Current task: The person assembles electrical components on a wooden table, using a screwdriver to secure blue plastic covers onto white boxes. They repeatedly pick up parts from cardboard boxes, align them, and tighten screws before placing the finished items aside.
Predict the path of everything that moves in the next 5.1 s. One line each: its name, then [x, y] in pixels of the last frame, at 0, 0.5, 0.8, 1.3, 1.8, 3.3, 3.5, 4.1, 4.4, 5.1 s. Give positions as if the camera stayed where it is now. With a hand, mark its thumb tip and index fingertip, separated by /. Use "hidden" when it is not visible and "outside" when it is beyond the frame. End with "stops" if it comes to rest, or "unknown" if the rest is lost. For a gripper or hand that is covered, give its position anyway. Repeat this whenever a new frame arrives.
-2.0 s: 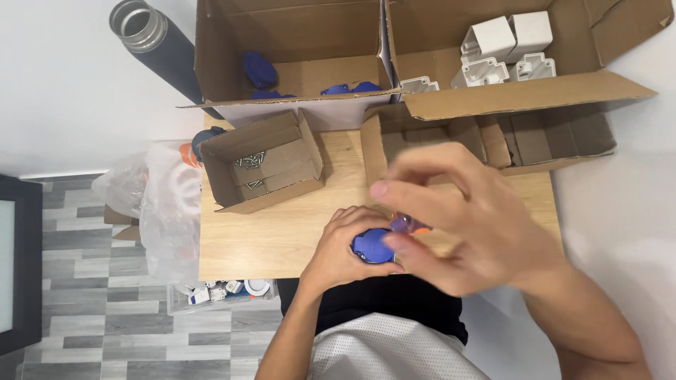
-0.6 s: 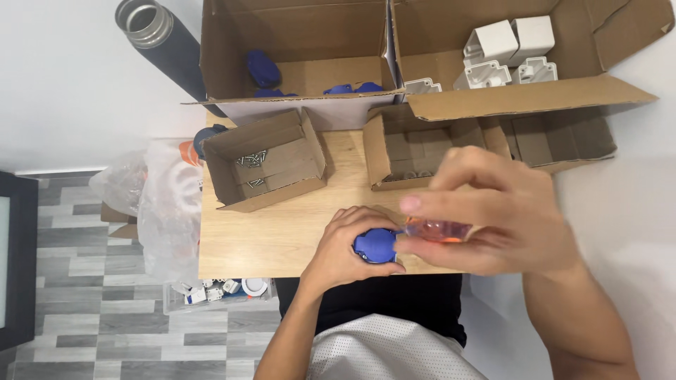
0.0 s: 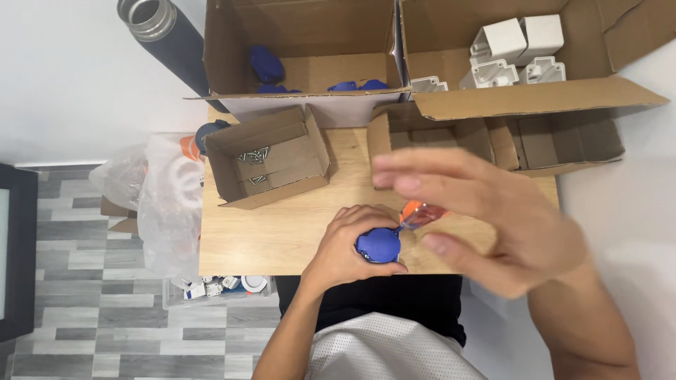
orange-handled screwdriver: [415, 215] [423, 229] [413, 220] [418, 219] [421, 234] hidden [387, 186] [335, 174] [370, 174] [454, 241]
white socket box with blue cover: [378, 245] [377, 246] [376, 248] [379, 247] [382, 250] [377, 242] [357, 231] [357, 230] [347, 225] [347, 225]
small metal screw: hidden hidden hidden hidden hidden hidden hidden hidden [266, 175] [325, 234]
left hand: [405, 274]/[398, 228] [405, 273]/[397, 226] [405, 275]/[397, 227] [406, 272]/[396, 228] [411, 269]/[397, 230] [373, 241]/[354, 211] [359, 229]/[337, 199] [352, 225]/[328, 195] [337, 235]/[308, 205] [320, 249]/[318, 238]
right hand: [447, 221]/[414, 203] [393, 207]/[409, 198] [419, 227]/[397, 183] [407, 231]/[417, 194] [453, 235]/[423, 214] unknown

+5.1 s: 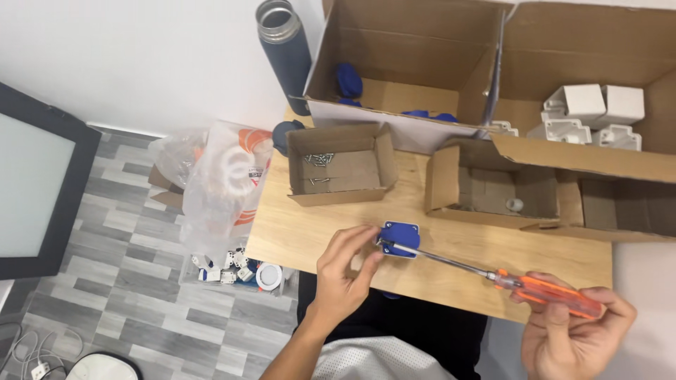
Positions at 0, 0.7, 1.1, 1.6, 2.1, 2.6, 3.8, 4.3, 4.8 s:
orange-handled screwdriver: [502, 280] [491, 293] [493, 296] [494, 292] [551, 303] [535, 254] [474, 241] [476, 223] [467, 228]
white socket box with blue cover: [399, 240] [399, 240] [399, 240] [399, 240] [399, 240] [404, 249] [399, 255] stops
small metal screw: [378, 243] [377, 264] [373, 267] [381, 277] [424, 283] [441, 241] hidden hidden hidden
left hand: [375, 254]/[375, 243] [382, 265]/[379, 258] [376, 266]/[374, 263] [389, 285]/[386, 286] [396, 256]/[392, 216] [418, 267]/[420, 224] [424, 271]/[416, 240] [428, 270]/[422, 240] [420, 270]/[420, 237]
right hand: [547, 307]/[578, 298] [548, 313]/[579, 305] [542, 313]/[576, 307] [555, 315]/[596, 292] [637, 309]/[594, 283] [563, 255]/[637, 228] [444, 206]/[474, 233] [497, 243]/[460, 194] [439, 209]/[463, 197]

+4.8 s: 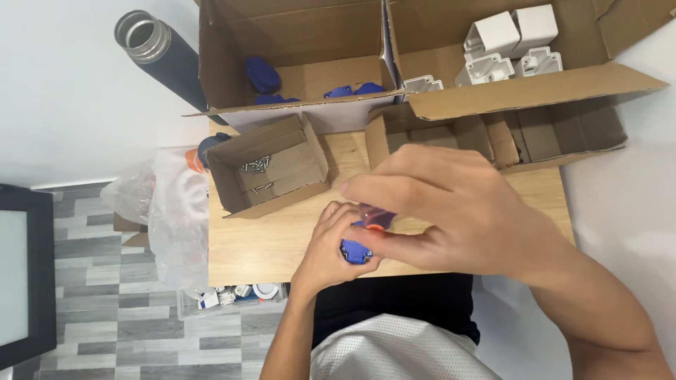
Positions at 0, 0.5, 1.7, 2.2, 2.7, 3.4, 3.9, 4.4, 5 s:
orange-handled screwdriver: [375, 218] hidden [393, 227] [384, 218] [386, 215] [375, 221] [377, 240] [387, 236] hidden
right hand: [347, 205]/[358, 190] [392, 227]/[339, 198] [402, 227]/[355, 219] [351, 207]/[377, 192] [401, 223]/[352, 209] [373, 229]/[340, 187] [344, 236]/[349, 209] [371, 248]/[353, 222] [407, 220]/[357, 243]

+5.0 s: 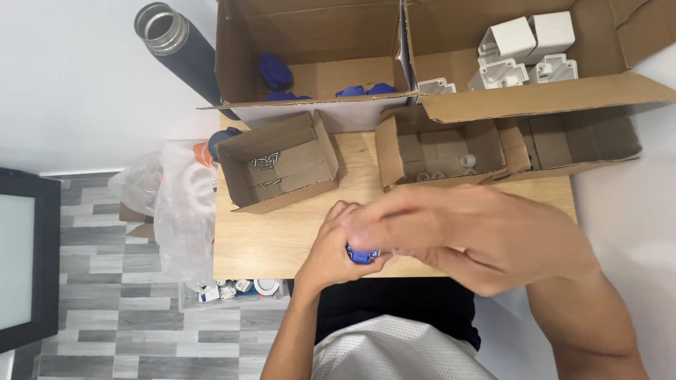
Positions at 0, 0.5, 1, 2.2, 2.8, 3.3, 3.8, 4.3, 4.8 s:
orange-handled screwdriver: hidden hidden [396, 244] [389, 247] [405, 225] [466, 208] [498, 216] [454, 217] [447, 238]
white socket box with blue cover: [362, 250] [360, 247] [363, 245] [371, 250] [374, 250] [374, 250] [333, 284] [254, 314] [253, 308]
left hand: [388, 253]/[376, 223] [386, 253]/[380, 224] [386, 255]/[374, 221] [402, 250]/[374, 227] [401, 248]/[375, 226] [402, 250]/[376, 220] [327, 300]/[304, 271] [236, 311]/[213, 278] [223, 330]/[241, 317]
right hand: [416, 219]/[366, 239] [389, 240]/[347, 224] [375, 239]/[359, 215] [380, 238]/[388, 214] [402, 231]/[413, 195] [472, 237]/[479, 200] [502, 186]/[497, 168] [525, 186]/[518, 183] [478, 191]/[450, 209]

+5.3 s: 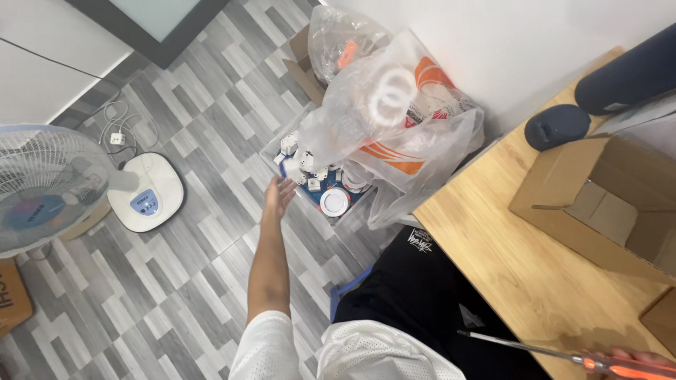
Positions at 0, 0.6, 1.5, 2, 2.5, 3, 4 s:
orange-handled screwdriver: [584, 361] [595, 339] [613, 337] [605, 321] [614, 320] [643, 332] [643, 332]
left hand: [281, 171]/[286, 171] [337, 107]/[339, 104] outside outside outside outside outside
right hand: [661, 367]/[659, 371] [574, 328]/[625, 332] [583, 342]/[600, 349] [603, 343]/[612, 345] [609, 339]/[613, 342] outside outside

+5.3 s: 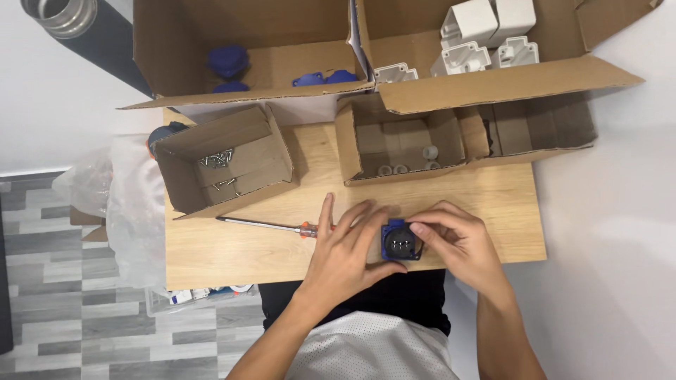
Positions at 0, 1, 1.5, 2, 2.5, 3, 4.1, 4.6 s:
left hand: [405, 267]/[393, 213] [397, 261]/[389, 217] [406, 274]/[393, 237] [394, 259]/[394, 260] [391, 258]/[390, 260] [398, 259]/[397, 243] [396, 246]/[397, 247] [412, 261]/[408, 221]
right hand: [414, 226]/[405, 220] [403, 222]/[396, 219] [413, 235]/[411, 229] [415, 258]/[412, 260] [420, 256]/[412, 257] [427, 237]/[415, 225] [419, 243]/[418, 239] [432, 236]/[436, 232]

